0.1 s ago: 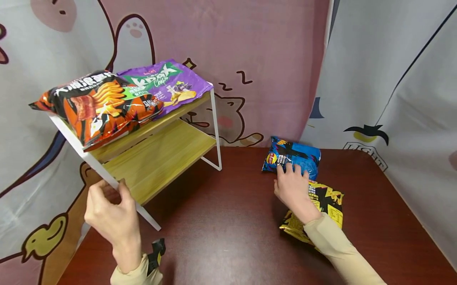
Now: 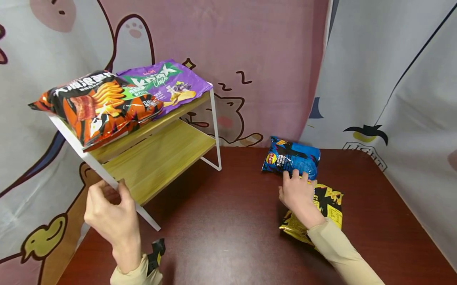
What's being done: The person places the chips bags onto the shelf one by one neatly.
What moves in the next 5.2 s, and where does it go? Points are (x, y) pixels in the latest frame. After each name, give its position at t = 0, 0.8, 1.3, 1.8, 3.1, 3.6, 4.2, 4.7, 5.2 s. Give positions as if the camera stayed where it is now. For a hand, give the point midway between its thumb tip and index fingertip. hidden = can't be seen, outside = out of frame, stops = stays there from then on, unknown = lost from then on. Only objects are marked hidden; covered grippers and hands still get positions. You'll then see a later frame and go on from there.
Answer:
yellow and black chips bag: (316, 211) (313, 211) (303, 210) (287, 207) (255, 194) (264, 197) (277, 203) (270, 203) (259, 199)
right hand: (289, 180) (306, 193) (300, 191) (289, 188) (268, 177) (279, 179) (288, 189) (281, 187) (274, 185)

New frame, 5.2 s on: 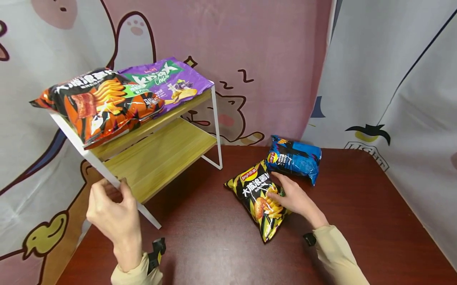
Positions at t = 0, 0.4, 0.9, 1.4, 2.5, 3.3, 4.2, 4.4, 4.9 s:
yellow and black chips bag: (260, 199) (260, 199) (257, 197) (253, 194) (229, 181) (217, 184) (182, 181) (176, 181) (159, 176)
right hand: (275, 185) (279, 194) (274, 192) (271, 189) (251, 179) (240, 179) (203, 167) (195, 165) (178, 160)

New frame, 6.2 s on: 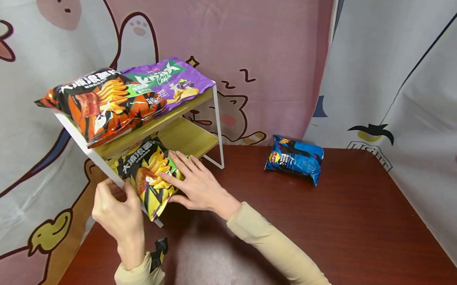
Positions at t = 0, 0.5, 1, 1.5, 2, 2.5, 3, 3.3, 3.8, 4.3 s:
yellow and black chips bag: (151, 174) (152, 174) (148, 168) (144, 165) stops
blue and black chips bag: (295, 158) (295, 158) (295, 158) (295, 158) (295, 158) (295, 158) (295, 158) (294, 157) (294, 157) (283, 160)
right hand: (170, 188) (175, 195) (167, 192) (161, 188) (172, 186) (237, 170) (288, 163) (296, 164) (297, 162) (296, 159)

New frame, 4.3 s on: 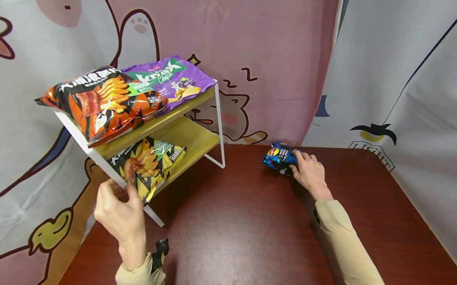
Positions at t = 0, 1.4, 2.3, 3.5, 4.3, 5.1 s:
blue and black chips bag: (286, 160) (275, 168) (274, 179) (277, 181) (275, 179) (250, 169)
right hand: (298, 158) (285, 156) (290, 167) (289, 177) (281, 186) (268, 175)

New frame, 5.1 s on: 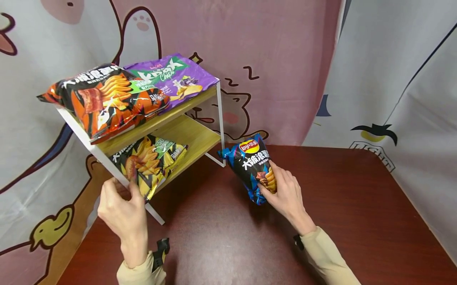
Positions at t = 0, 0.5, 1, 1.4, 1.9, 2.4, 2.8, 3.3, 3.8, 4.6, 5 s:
blue and black chips bag: (252, 168) (223, 158) (212, 155) (204, 145) (202, 135) (198, 137) (197, 137) (197, 137) (195, 135) stops
right hand: (269, 174) (246, 163) (236, 159) (226, 147) (221, 134) (216, 139) (214, 145) (217, 152) (218, 145) (217, 145) (216, 138)

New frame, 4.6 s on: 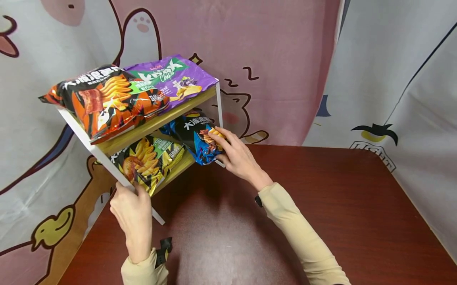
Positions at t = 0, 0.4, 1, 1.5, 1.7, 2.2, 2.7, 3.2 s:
right hand: (217, 145) (215, 139) (211, 139) (213, 134) (209, 134) (212, 138) (207, 132) unknown

